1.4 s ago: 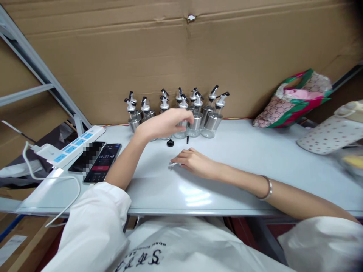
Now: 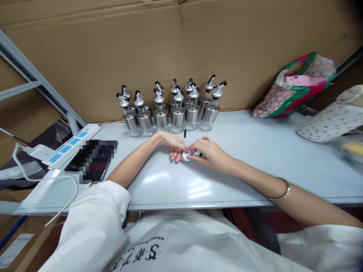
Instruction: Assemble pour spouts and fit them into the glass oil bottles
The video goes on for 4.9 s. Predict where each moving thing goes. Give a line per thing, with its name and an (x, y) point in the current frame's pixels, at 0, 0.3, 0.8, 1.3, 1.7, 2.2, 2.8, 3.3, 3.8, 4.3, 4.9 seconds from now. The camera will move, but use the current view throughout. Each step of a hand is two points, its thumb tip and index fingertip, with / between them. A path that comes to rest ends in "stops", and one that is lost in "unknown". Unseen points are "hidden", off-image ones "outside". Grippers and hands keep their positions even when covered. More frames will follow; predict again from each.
small black spout cap: (201, 154) (201, 154) (201, 154) (201, 154) (201, 154) (201, 154) (198, 149) (196, 149) (193, 147) stops
left hand: (191, 155)/(181, 161) (188, 154)/(185, 158) (184, 158)/(189, 157) (185, 161)/(187, 159) (186, 160)/(187, 158) (184, 161)/(190, 159) stops
right hand: (188, 156)/(187, 153) (191, 151)/(188, 151) (191, 153)/(193, 154) (191, 151)/(187, 152) (191, 152)/(188, 152) (198, 151)/(190, 146) (201, 150)/(200, 151) (196, 150)/(196, 151) stops

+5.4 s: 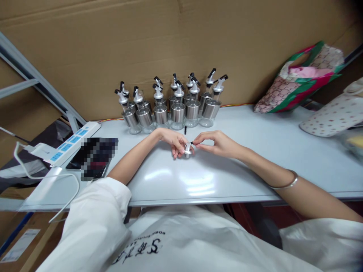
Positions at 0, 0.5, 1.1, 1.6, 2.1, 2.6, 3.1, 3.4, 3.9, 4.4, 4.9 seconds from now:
silver pour spout body: (188, 149) (188, 148) (189, 149) (189, 149) (192, 152) (191, 145) (192, 147) (193, 146) (196, 133) (197, 131) (202, 133)
black round stopper: hidden hidden hidden hidden hidden (167, 135) (167, 135) (176, 133) (185, 129) (191, 130) (196, 132)
left hand: (184, 154)/(192, 156) (184, 155)/(190, 156) (185, 154)/(189, 156) (186, 154)/(190, 156) (194, 158)/(189, 158) (166, 128)/(171, 128) (167, 134)/(166, 134) (173, 133)/(170, 133) (178, 127)/(176, 129) (188, 130)/(184, 131) (195, 131)/(189, 131)
right hand: (197, 146)/(194, 148) (196, 144)/(194, 145) (196, 144)/(194, 146) (196, 144)/(193, 146) (195, 150)/(195, 149) (196, 145)/(198, 146) (196, 145)/(191, 143) (198, 144)/(191, 143) (201, 135)/(202, 133) (202, 135)/(207, 135) (202, 134)/(205, 134)

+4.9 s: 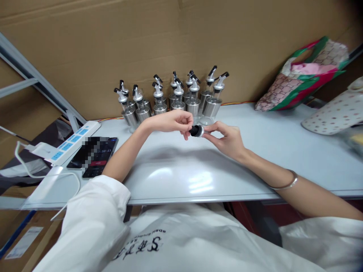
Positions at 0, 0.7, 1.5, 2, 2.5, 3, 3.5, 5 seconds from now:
silver pour spout body: (202, 131) (203, 132) (202, 132) (197, 137) (200, 131) hidden hidden (189, 149)
black round stopper: (196, 131) (197, 130) (197, 131) (193, 140) (198, 134) (195, 136) (196, 134) (194, 147)
left hand: (195, 130)/(189, 129) (198, 132)/(191, 129) (195, 130)/(191, 131) (185, 149)/(183, 143) (192, 140)/(186, 136) (193, 142)/(195, 131) (194, 141)/(197, 131) (187, 151)/(186, 154)
right hand: (202, 133)/(205, 133) (201, 137)/(208, 136) (202, 135)/(206, 139) (198, 138)/(195, 137) (202, 132)/(196, 130) (198, 140)/(193, 132) (198, 140)/(195, 131) (199, 144)/(188, 144)

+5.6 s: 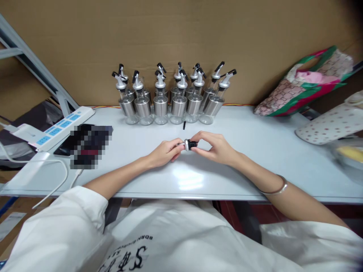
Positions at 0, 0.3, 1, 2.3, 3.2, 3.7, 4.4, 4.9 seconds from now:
left hand: (185, 147)/(180, 153) (184, 149)/(183, 153) (183, 146)/(181, 138) (188, 150)/(180, 142) (188, 148)/(184, 138) (188, 148)/(179, 146) (191, 157)/(179, 151) (187, 143)/(190, 142)
right hand: (192, 148)/(192, 146) (194, 148)/(194, 147) (191, 144)/(194, 140) (191, 149)/(188, 141) (195, 146)/(187, 138) (191, 148)/(193, 146) (190, 156)/(191, 153) (192, 149)/(192, 144)

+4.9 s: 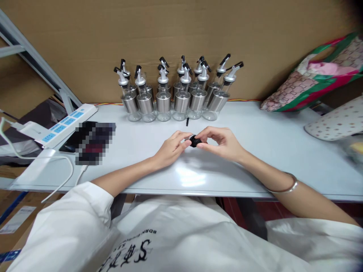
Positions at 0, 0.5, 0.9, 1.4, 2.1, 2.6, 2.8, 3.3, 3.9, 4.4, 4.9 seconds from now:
silver pour spout body: (187, 143) (186, 140) (189, 138) (191, 145) (191, 147) (190, 137) (192, 136) (185, 141) (182, 140) (181, 142) (184, 146)
black round stopper: (195, 141) (190, 142) (190, 143) (191, 149) (192, 152) (191, 141) (191, 142) (185, 145) (181, 143) (177, 145) (183, 156)
thin black spout lever: (188, 122) (188, 122) (188, 122) (188, 122) (188, 122) (188, 122) (188, 122) (188, 122) (188, 122) (198, 135) (196, 135)
small black spout cap: hidden hidden hidden hidden hidden hidden hidden hidden (181, 128) (187, 136) hidden
left hand: (190, 140)/(193, 138) (190, 147)/(192, 137) (189, 150)/(191, 140) (187, 157)/(190, 148) (187, 158)/(190, 151) (190, 148)/(187, 139) (191, 150)/(193, 138) (186, 150)/(189, 144) (182, 148)/(186, 141) (189, 144)/(186, 132) (195, 152)/(190, 135)
right hand: (196, 146)/(196, 140) (195, 146)/(191, 144) (194, 147)/(189, 133) (196, 155)/(195, 148) (197, 157)/(198, 151) (195, 147)/(194, 139) (194, 147)/(198, 145) (192, 150)/(190, 138) (190, 144)/(185, 128) (201, 137)/(198, 134) (198, 136)/(198, 139)

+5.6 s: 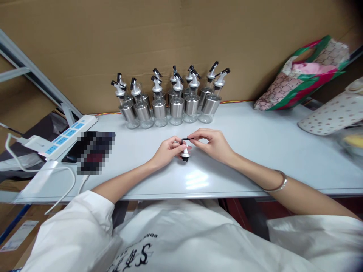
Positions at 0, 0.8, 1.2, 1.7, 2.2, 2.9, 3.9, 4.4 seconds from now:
silver pour spout body: (185, 151) (186, 149) (185, 148) (184, 148) (185, 148) (187, 147) (191, 142) (193, 142)
black round stopper: (185, 159) (186, 155) (186, 154) (185, 154) (185, 154) (190, 153) (198, 143) (199, 143)
left hand: (190, 146)/(183, 146) (187, 142)/(186, 144) (183, 138)/(184, 141) (184, 140)/(185, 142) (184, 140)/(185, 142) (185, 141)/(184, 143) (183, 139)/(183, 142) (186, 143)/(185, 147)
right hand: (191, 140)/(188, 140) (194, 139)/(187, 140) (192, 141)/(189, 145) (192, 142)/(189, 144) (187, 149)/(188, 142) (190, 155)/(186, 141) (194, 147)/(187, 135) (197, 146)/(186, 131)

